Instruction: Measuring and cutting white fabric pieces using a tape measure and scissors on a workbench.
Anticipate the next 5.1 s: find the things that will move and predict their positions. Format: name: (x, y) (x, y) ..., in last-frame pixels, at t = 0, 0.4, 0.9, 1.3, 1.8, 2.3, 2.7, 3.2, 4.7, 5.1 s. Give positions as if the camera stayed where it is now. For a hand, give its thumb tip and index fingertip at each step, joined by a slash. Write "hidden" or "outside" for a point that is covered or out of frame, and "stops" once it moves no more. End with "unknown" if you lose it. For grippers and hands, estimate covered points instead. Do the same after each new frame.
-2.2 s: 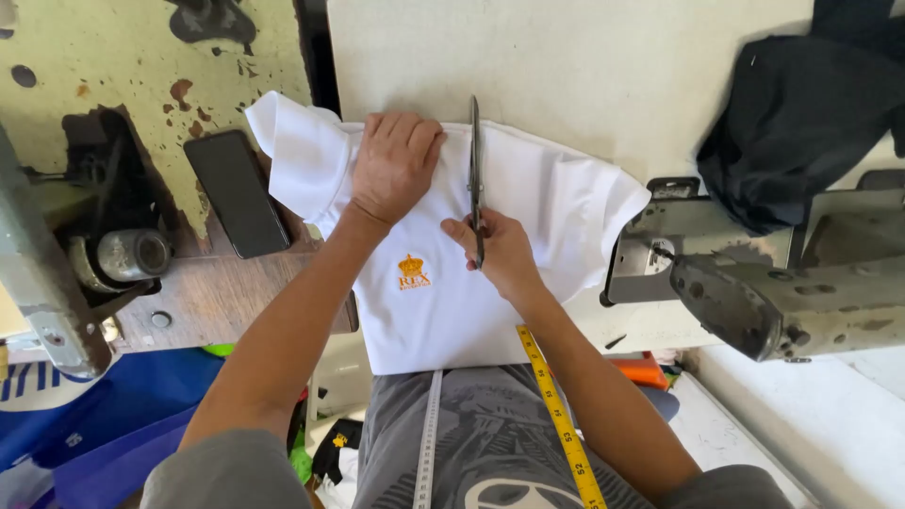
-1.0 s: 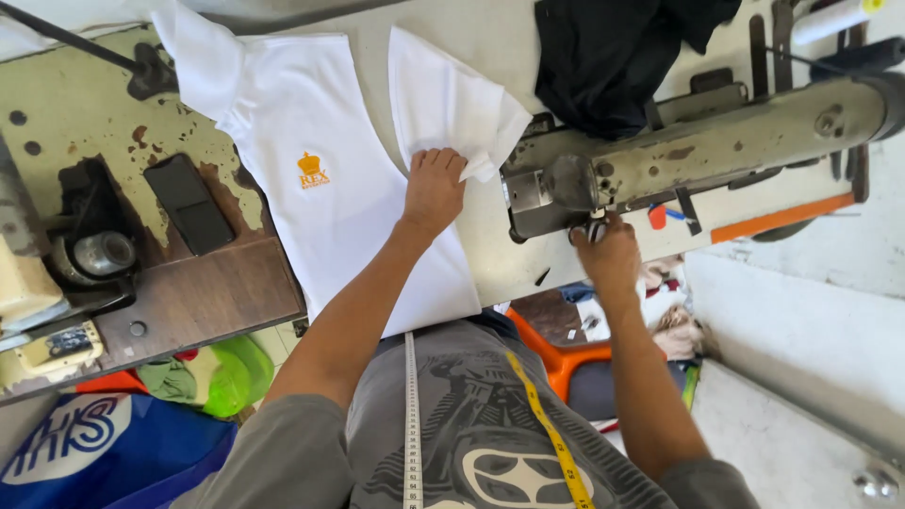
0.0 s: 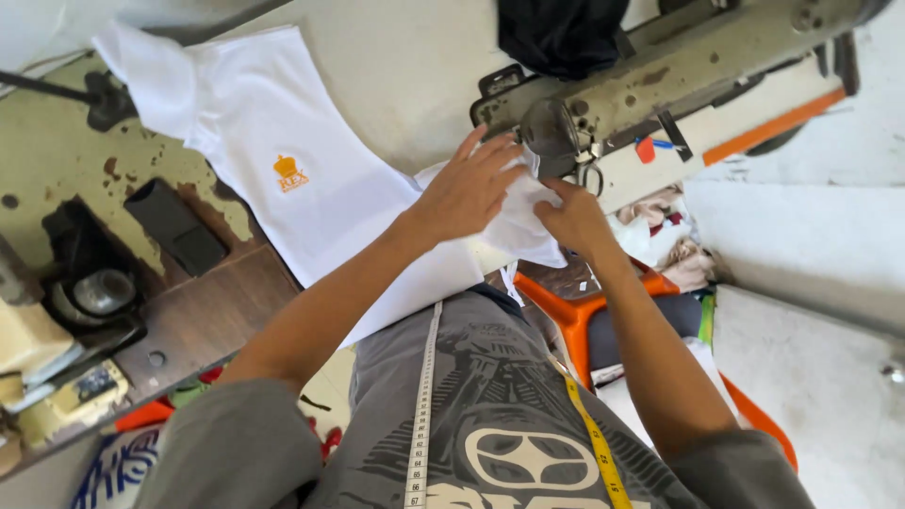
white cut sleeve pieces: (512, 219) (506, 217) (578, 232) (486, 284) (456, 278) (478, 210) (465, 177) (473, 86) (452, 113) (449, 114)
left hand: (506, 198)/(525, 171) (504, 200)/(528, 184) (536, 241)/(537, 237) (485, 319)/(472, 307) (460, 299)/(452, 291) (471, 212)/(473, 209) (436, 205)/(419, 194) (397, 60)/(394, 74) (381, 87)/(371, 61) (433, 333)/(406, 362)
right hand: (537, 201)/(538, 180) (525, 215)/(531, 194) (660, 190)/(650, 185) unknown

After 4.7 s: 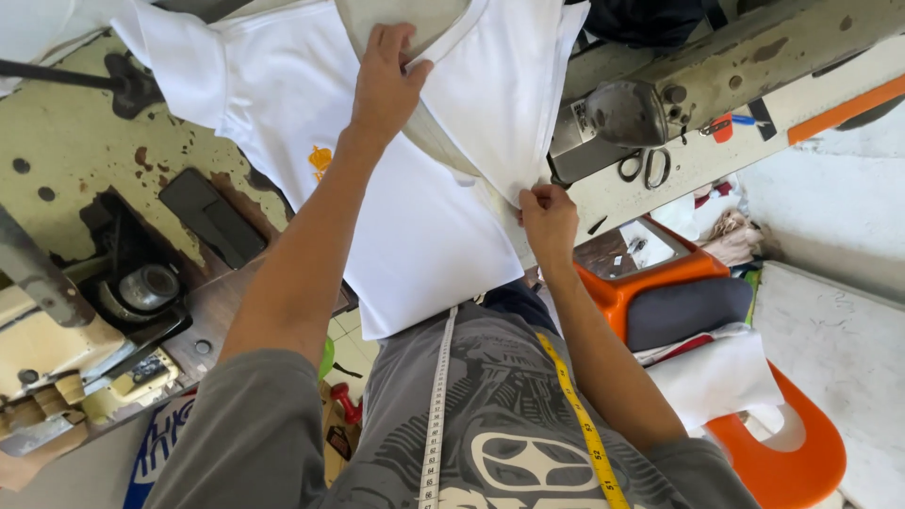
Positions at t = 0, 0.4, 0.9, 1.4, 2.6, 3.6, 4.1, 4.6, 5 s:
yellow and white tape measure: (437, 407) (452, 397) (516, 343) (522, 300) (492, 243) (499, 246) (510, 242) (512, 238) (534, 228)
left hand: (424, 65)/(414, 35) (483, 340)/(453, 367) (584, 339)/(559, 312) (471, 181)/(478, 177) (413, 78)/(410, 75) (401, 74)/(405, 65) (399, 78)/(403, 71) (495, 184)/(492, 176) (509, 187)/(502, 179)
right hand: (526, 197)/(526, 200) (492, 315)/(507, 341) (572, 274)/(554, 276) (524, 268)/(526, 239) (496, 181)/(489, 187) (504, 197)/(505, 220) (505, 198)/(509, 219) (503, 201)/(506, 218) (668, 174)/(667, 166)

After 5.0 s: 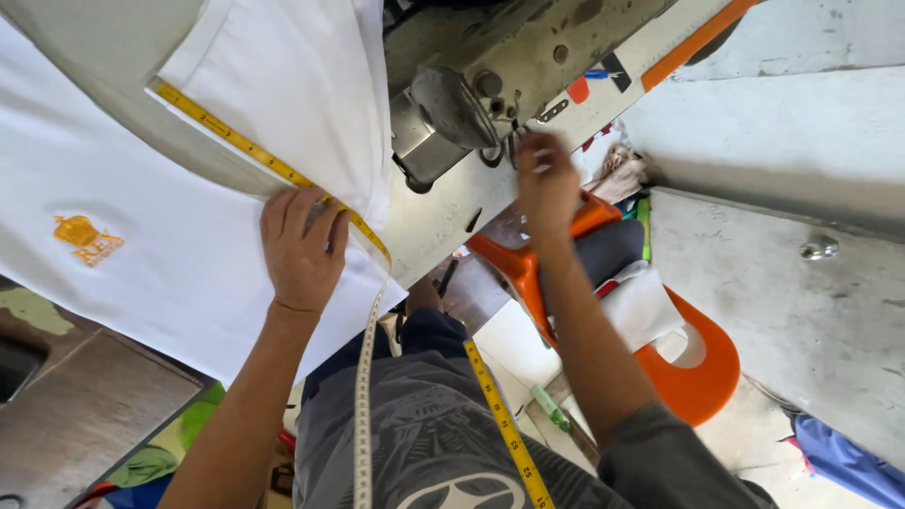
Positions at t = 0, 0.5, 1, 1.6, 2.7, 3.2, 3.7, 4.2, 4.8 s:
white cut sleeve pieces: (297, 85) (297, 85) (297, 85) (297, 85) (297, 85) (297, 85) (297, 85) (297, 85) (288, 142)
yellow and white tape measure: (385, 262) (384, 256) (383, 263) (375, 298) (292, 451) stops
red tailor's chalk: (578, 89) (515, 137) (331, 208) (460, 197) (587, 91) (587, 91) (587, 91) (587, 91) hidden
left hand: (348, 210)/(337, 203) (345, 206)/(330, 198) (342, 207)/(324, 201) (356, 247)/(363, 233) (340, 449)/(337, 431) (281, 292)/(222, 267) (197, 171)/(147, 133) (257, 145)/(225, 86) (251, 147)/(223, 85)
right hand: (527, 154)/(525, 144) (513, 142)/(514, 142) (339, 193)/(332, 201) (465, 201)/(457, 195) (577, 477)/(542, 466) (370, 281)/(349, 263) (351, 224)/(336, 199) (337, 195)/(328, 167) (279, 53)/(285, 34)

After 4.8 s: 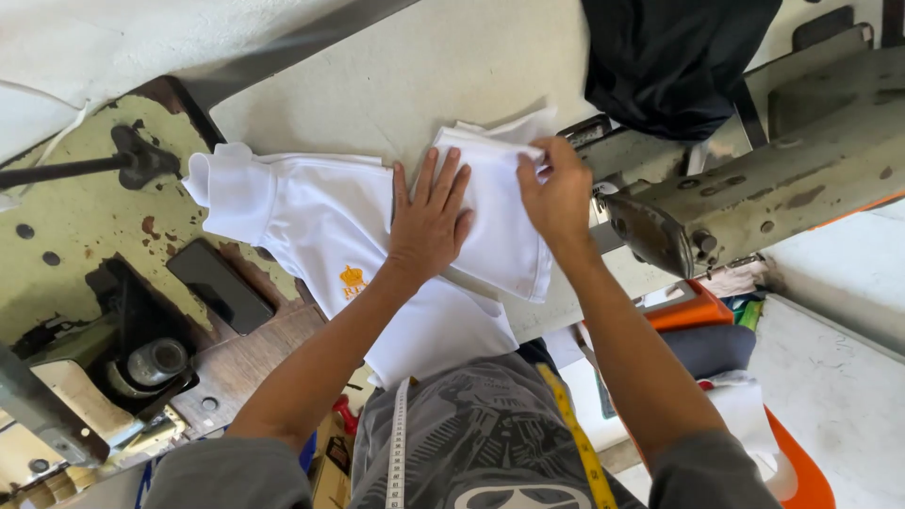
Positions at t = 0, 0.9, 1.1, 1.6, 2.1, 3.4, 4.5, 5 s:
white cut sleeve pieces: (495, 212) (487, 213) (492, 204) (477, 214) (484, 205) (482, 149) (602, 310) (444, 442)
left hand: (472, 212)/(471, 167) (463, 149)/(453, 141) (458, 141)/(452, 134) (455, 133)/(454, 133) (451, 128)/(454, 108) (423, 170)/(419, 156) (433, 324)/(417, 321) (365, 405)/(325, 390)
right hand: (520, 156)/(531, 145) (535, 122)/(542, 127) (551, 125)/(554, 134) (456, 176)/(463, 149) (469, 147)/(467, 136) (517, 86)/(514, 69) (743, 233)/(740, 197) unknown

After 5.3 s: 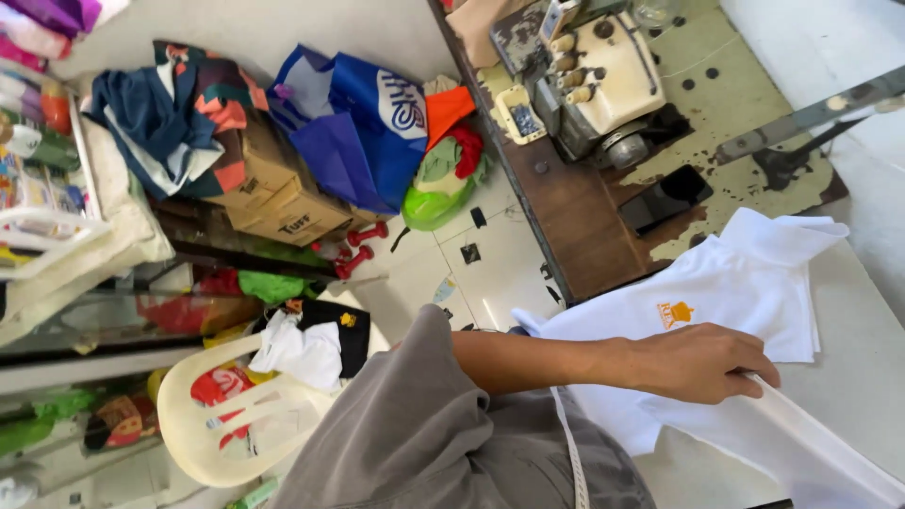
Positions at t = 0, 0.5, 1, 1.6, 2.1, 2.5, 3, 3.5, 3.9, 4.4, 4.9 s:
white cut sleeve pieces: (792, 452) outside (820, 451) (869, 478) (869, 478) (869, 478) (811, 499) outside (788, 485) (804, 476) (785, 471)
left hand: (758, 386)/(775, 389) (844, 459)/(871, 462) (755, 399)/(751, 394) (808, 402)/(820, 393) (843, 418)/(872, 412) (792, 467)/(829, 477) (782, 473)/(826, 478) (782, 475)/(812, 461) (785, 473)/(821, 461) (800, 487)/(844, 488) (863, 477)/(866, 475)

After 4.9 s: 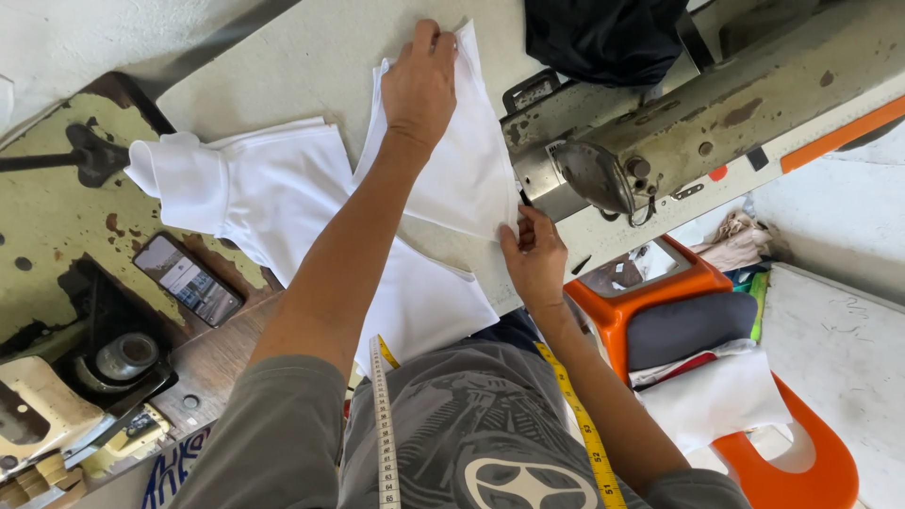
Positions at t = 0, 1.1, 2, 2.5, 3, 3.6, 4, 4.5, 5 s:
white cut sleeve pieces: (452, 153) (428, 126) (434, 151) (434, 151) (434, 151) (434, 151) (434, 151) (440, 162) (442, 163)
left hand: (447, 51)/(444, 48) (387, 84)/(379, 71) (460, 150)/(444, 104) (209, 316)/(184, 328) (215, 297)/(193, 320) (467, 208)/(465, 174) (500, 191)/(496, 143) (349, 205)/(337, 199) (351, 195)/(343, 193)
right hand: (505, 228)/(521, 210) (430, 170)/(437, 129) (464, 235)/(473, 194) (513, 269)/(527, 235) (526, 262)/(539, 229) (538, 261)/(537, 237) (498, 249)/(489, 231) stops

